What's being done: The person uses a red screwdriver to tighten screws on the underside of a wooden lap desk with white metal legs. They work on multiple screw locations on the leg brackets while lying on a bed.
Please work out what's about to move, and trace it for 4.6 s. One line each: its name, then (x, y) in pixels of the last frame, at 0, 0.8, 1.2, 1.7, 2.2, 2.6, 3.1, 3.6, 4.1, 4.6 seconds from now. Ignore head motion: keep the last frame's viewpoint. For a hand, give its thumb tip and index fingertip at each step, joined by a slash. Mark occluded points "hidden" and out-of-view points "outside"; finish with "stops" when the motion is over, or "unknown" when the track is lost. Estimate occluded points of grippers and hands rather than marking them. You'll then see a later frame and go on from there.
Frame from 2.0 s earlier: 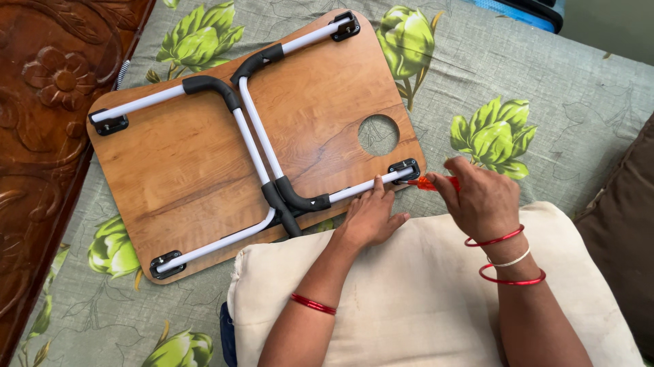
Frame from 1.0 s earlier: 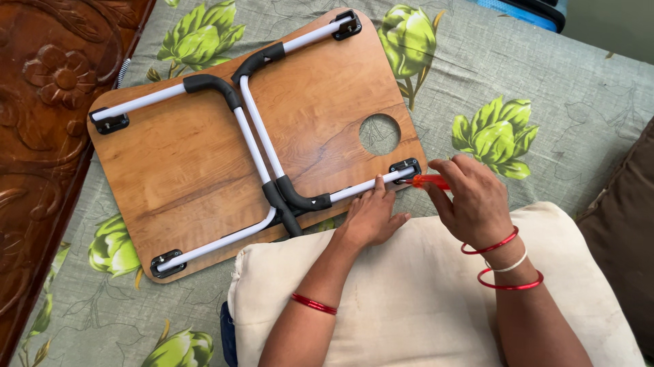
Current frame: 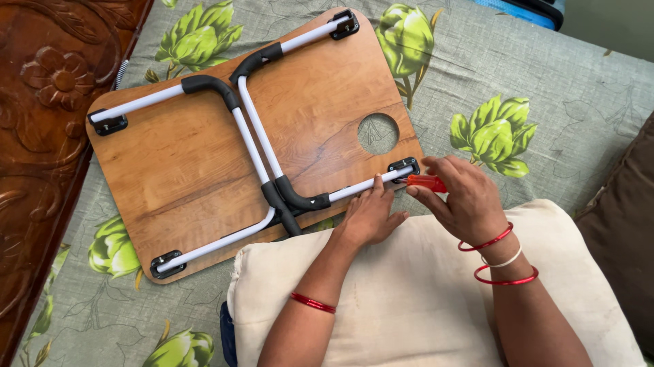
right hand: (412, 187)/(426, 162) (418, 183)/(431, 164) (421, 178)/(426, 165) (422, 178)/(438, 153) (425, 186)/(431, 158) (428, 174)/(447, 162) (417, 192)/(421, 171) (416, 185)/(423, 168) (432, 166)/(449, 156) (419, 190)/(418, 165)

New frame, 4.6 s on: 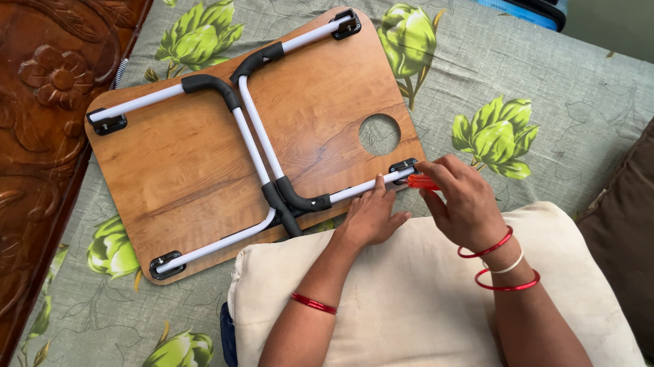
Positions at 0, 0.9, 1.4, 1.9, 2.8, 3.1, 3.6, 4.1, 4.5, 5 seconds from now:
red screwdriver: (422, 181) (430, 178) (420, 184) (423, 185) (437, 185) (436, 186) (433, 185) (432, 184) (431, 187) (434, 182)
left hand: (408, 215)/(390, 195) (409, 216)/(390, 193) (408, 217)/(390, 193) (409, 217)/(390, 194) (395, 205)/(390, 187) (390, 202)/(388, 186) stops
right hand: (422, 191)/(420, 165) (423, 183)/(438, 156) (418, 192)/(417, 166) (424, 187)/(428, 170) (432, 186)/(447, 175) (429, 189)/(443, 179) (433, 189)/(442, 177) (434, 189)/(442, 177) (430, 187)/(448, 186) (428, 188)/(454, 177)

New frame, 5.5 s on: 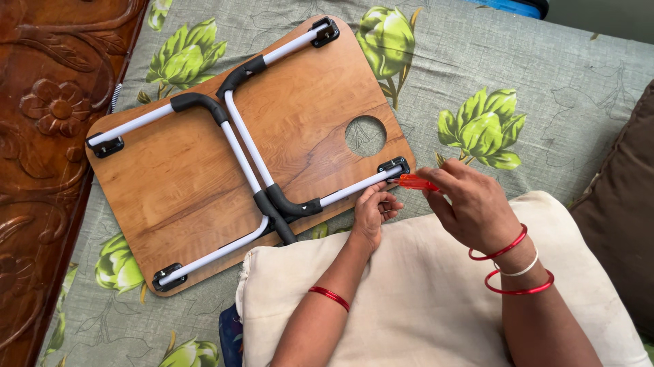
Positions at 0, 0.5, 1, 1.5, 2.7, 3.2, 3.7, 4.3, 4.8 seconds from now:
right hand: (425, 194)/(420, 174) (414, 186)/(426, 178) (424, 182)/(432, 177) (421, 185)/(426, 175) (425, 183)/(430, 174) (422, 183)/(428, 176) (423, 185)/(430, 176) (422, 179)/(430, 173) (409, 186)/(426, 180)

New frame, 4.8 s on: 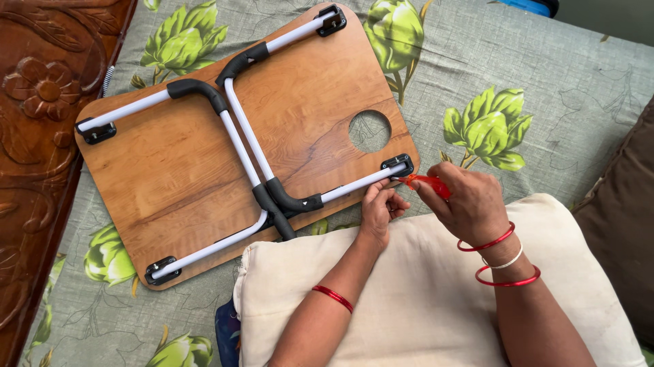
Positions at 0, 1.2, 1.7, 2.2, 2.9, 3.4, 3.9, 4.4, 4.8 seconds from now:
red screwdriver: (421, 182) (425, 182) (429, 181) (462, 175) (540, 156) (534, 144) (468, 156) (445, 155) (444, 155)
small dark screw: hidden hidden hidden (391, 174) (412, 154) (428, 139) stops
left hand: (391, 191)/(393, 178) (392, 192)/(392, 181) (398, 194)/(401, 187) (384, 173)/(393, 178) (401, 146)/(406, 152) (381, 171)/(376, 166) (389, 198)/(373, 178) stops
right hand: (417, 184)/(435, 178) (419, 178)/(439, 177) (428, 180)/(443, 177) (469, 166)/(480, 166) (556, 149)/(563, 152) (545, 146)/(551, 145) (476, 144)/(485, 132) (451, 151)/(460, 137) (448, 151)/(457, 137)

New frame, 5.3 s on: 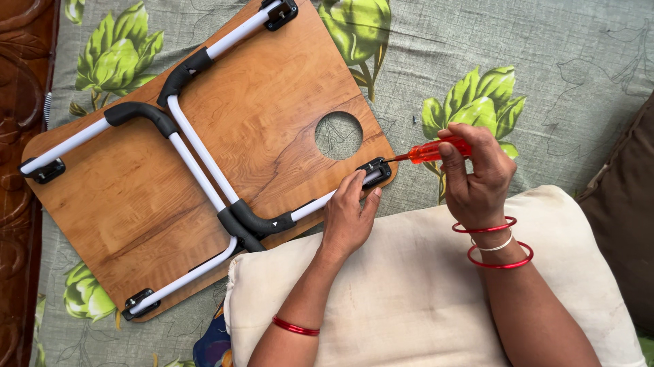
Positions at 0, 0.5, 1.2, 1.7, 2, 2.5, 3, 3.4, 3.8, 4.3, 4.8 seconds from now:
red screwdriver: (431, 152) (432, 149) (394, 176) (406, 171) (408, 168) (421, 166) (421, 169) (420, 170) (411, 171) (415, 172) (420, 171)
left hand: (378, 192)/(361, 173) (377, 191)/(360, 173) (360, 179)/(360, 146) (373, 191)/(360, 167) (377, 190)/(364, 165) (375, 189)/(363, 167) (373, 187)/(361, 167) (373, 186)/(362, 166) (374, 186)/(362, 167) (372, 184)/(364, 164) (379, 194)/(369, 163)
right hand: (441, 143)/(449, 128) (443, 139)/(451, 125) (387, 175)/(387, 165) (404, 171)/(419, 164) (409, 175)/(417, 153) (425, 157)/(444, 140) (429, 170)/(431, 146) (415, 174)/(430, 152) (423, 179)/(415, 159) (418, 166)/(428, 149) (417, 170)/(437, 149)

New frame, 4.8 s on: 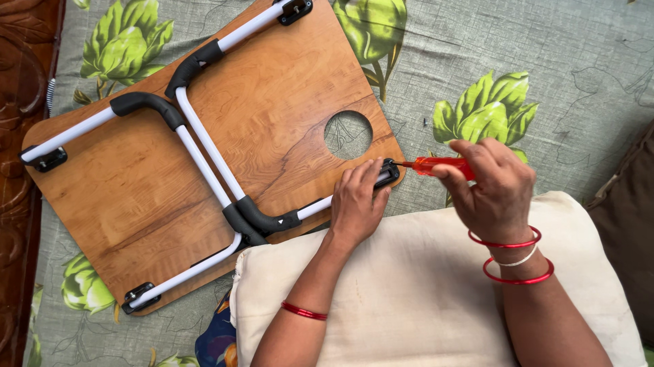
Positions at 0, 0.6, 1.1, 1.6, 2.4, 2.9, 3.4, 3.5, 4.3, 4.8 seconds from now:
red screwdriver: (434, 166) (445, 173) (452, 173) (453, 182) (436, 162) (429, 164) (434, 166) (433, 166) (420, 178) (423, 180)
left hand: (387, 189)/(378, 158) (370, 188)/(381, 168) (360, 182)/(348, 166) (370, 173)/(358, 158) (368, 155)/(351, 150) stops
right hand: (432, 165)/(452, 145) (447, 171)/(463, 152) (456, 161)/(469, 146) (466, 185)/(460, 168) (444, 157)/(452, 134) (423, 162)/(435, 148) (440, 158)/(448, 139) (441, 163)/(444, 142) (416, 186)/(425, 168) (425, 179)/(427, 155)

